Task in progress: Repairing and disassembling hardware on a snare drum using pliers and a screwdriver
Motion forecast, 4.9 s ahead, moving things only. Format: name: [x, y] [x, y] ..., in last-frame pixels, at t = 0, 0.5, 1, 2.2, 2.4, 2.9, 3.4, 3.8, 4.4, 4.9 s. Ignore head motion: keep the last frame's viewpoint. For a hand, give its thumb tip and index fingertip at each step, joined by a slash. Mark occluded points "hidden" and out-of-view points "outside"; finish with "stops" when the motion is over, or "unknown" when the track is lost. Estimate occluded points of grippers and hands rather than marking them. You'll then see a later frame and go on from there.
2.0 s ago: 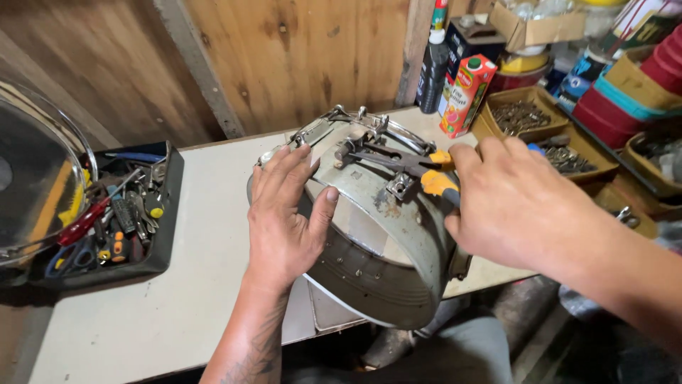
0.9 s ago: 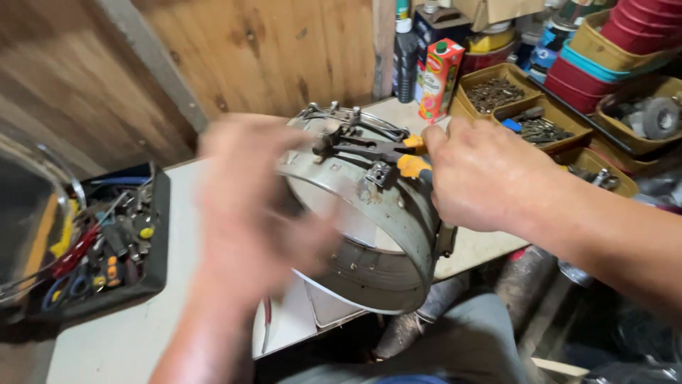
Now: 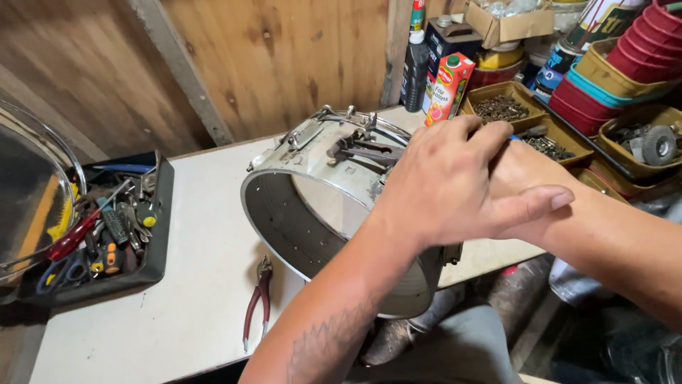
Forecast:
yellow-handled long-nose pliers: [384, 155] [398, 153] stops
red-handled slip-joint pliers: [260, 293] [260, 284] [242, 300] [177, 267] [201, 240] [244, 227] [247, 127] [248, 89] [252, 80] [265, 72]
left hand: [558, 207]/[500, 147] [272, 290]/[238, 287] [240, 322]/[235, 314] [125, 263]/[144, 255] [145, 237]/[175, 223] [166, 210]/[222, 180] [228, 86]/[239, 76] [238, 64]/[236, 67] [229, 32]/[225, 24] [241, 1]/[271, 58]
right hand: [459, 183]/[451, 152] [458, 187]/[461, 156] [461, 183]/[453, 161] [457, 180]/[448, 156] [457, 181]/[448, 158] [443, 194]/[447, 156] [449, 181]/[450, 156] [450, 176]/[449, 157] [458, 178]/[446, 158] [459, 178]/[447, 159]

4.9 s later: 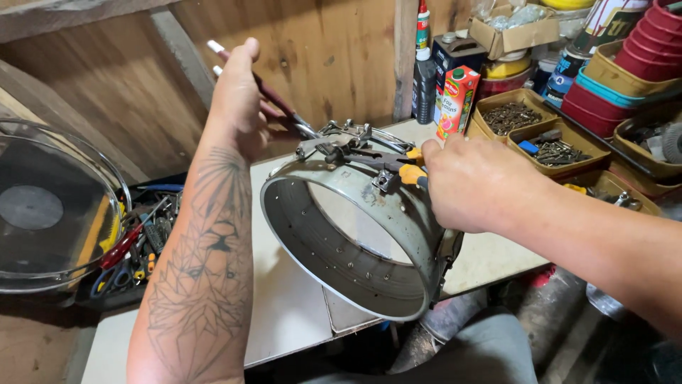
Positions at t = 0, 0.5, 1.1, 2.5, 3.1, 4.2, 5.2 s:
red-handled slip-joint pliers: [271, 100] [276, 104] [302, 85] [272, 101] [301, 92] [300, 92] [384, 127]
left hand: [253, 46]/[280, 88] [257, 43]/[273, 75] [334, 16]/outside [254, 28]/[267, 56] [306, 38]/[286, 15] [270, 14]/[282, 37] [385, 123]/[385, 60]

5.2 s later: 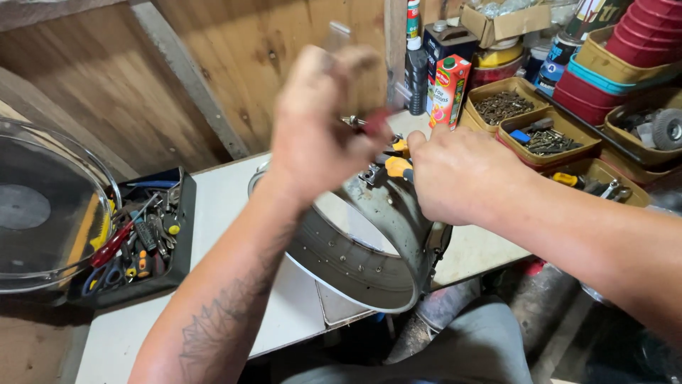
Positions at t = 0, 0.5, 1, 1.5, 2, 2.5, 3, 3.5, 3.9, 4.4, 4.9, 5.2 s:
yellow-handled long-nose pliers: [392, 160] [382, 155] [383, 157] [382, 156] [381, 156] [383, 156] [384, 157] [383, 158] [385, 158] [402, 148] [381, 155] [381, 155]
red-handled slip-joint pliers: [368, 119] [277, 73] [287, 68] [266, 86] [269, 95] [409, 181] [275, 94] [265, 104] [270, 109] [415, 162] [269, 85] [261, 103]
left hand: [369, 115]/[366, 50] [294, 54]/[282, 25] [309, 49]/[291, 39] [257, 37]/[252, 53] [266, 50]/[260, 72] [410, 173]/[402, 170] [270, 47]/[263, 44] [250, 68]/[250, 87] [273, 79]/[266, 94] [398, 157]/[404, 108] [275, 43]/[261, 41] [233, 50]/[245, 76]
right hand: [437, 175]/[426, 157] [438, 173]/[427, 157] [437, 173]/[427, 158] [437, 174]/[427, 157] [437, 173]/[426, 156] [421, 176]/[420, 167] [441, 175]/[429, 158] [442, 176]/[431, 160] [438, 172]/[435, 160] [432, 178]/[423, 157] [440, 174]/[428, 159] [441, 175]/[430, 159]

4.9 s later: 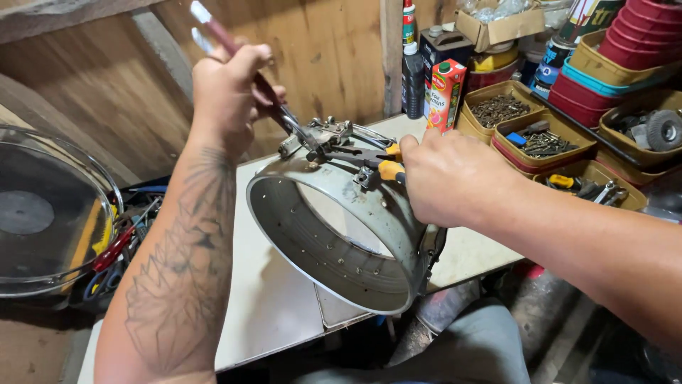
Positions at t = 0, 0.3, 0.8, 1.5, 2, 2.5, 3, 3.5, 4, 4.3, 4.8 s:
red-handled slip-joint pliers: [264, 92] [257, 110] [253, 105] [251, 100] [266, 104] [394, 189] [263, 99] [260, 117] [255, 113] [260, 110] [262, 115]
left hand: [269, 51]/[256, 49] [229, 59]/[241, 83] [225, 71]/[237, 91] [227, 70]/[235, 70] [272, 70]/[262, 69] [387, 167]/[403, 136] [275, 48]/[253, 52] [244, 65]/[242, 100] [237, 70]/[243, 91] [245, 60]/[244, 89] [242, 73]/[250, 93]
right hand: [432, 177]/[421, 163] [434, 178]/[423, 163] [432, 178]/[422, 163] [432, 178]/[421, 162] [430, 177]/[419, 160] [412, 183]/[420, 153] [433, 178]/[421, 161] stops

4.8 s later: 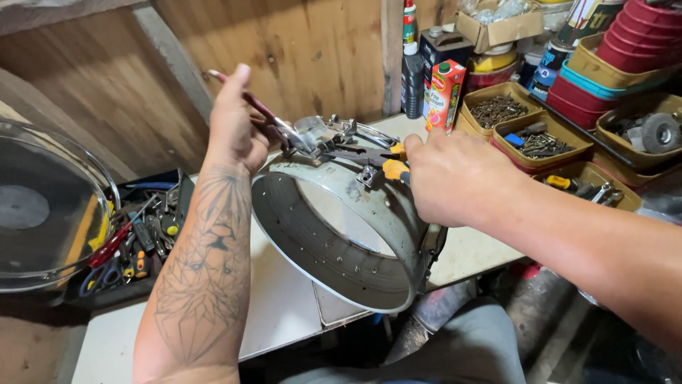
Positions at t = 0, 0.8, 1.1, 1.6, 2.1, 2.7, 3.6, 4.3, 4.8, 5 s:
red-handled slip-joint pliers: [263, 113] [253, 89] [252, 92] [269, 89] [344, 130] [160, 77] [242, 100] [259, 102] [327, 126] [252, 76]
left hand: [244, 71]/[251, 91] [229, 67]/[231, 27] [218, 55]/[236, 56] [285, 75]/[263, 38] [361, 135]/[338, 84] [133, 40]/[127, 30] [223, 97]/[217, 60] [267, 76]/[243, 54] [344, 123]/[318, 81] [276, 60]/[211, 7]

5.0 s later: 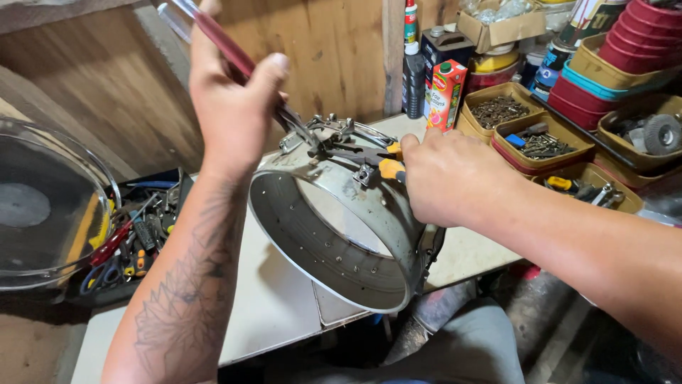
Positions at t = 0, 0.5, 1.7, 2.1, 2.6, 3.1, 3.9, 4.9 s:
yellow-handled long-nose pliers: [375, 158] [374, 157] [374, 158] [388, 167] [376, 159] [376, 157] [376, 156] [380, 160]
red-handled slip-joint pliers: [250, 77] [225, 99] [271, 81] [367, 175] [225, 93] [227, 105] [259, 105] [350, 125]
left hand: [274, 61]/[209, 8] [207, 93]/[195, 65] [290, 89]/[263, 27] [384, 154]/[357, 154] [208, 65]/[180, 35] [213, 96]/[201, 69] [232, 67]/[241, 73] [348, 109]/[339, 71]
right hand: [430, 177]/[419, 160] [425, 174]/[422, 160] [428, 179]/[418, 160] [417, 180]/[418, 163] [432, 179]/[421, 159] [431, 172]/[425, 158] stops

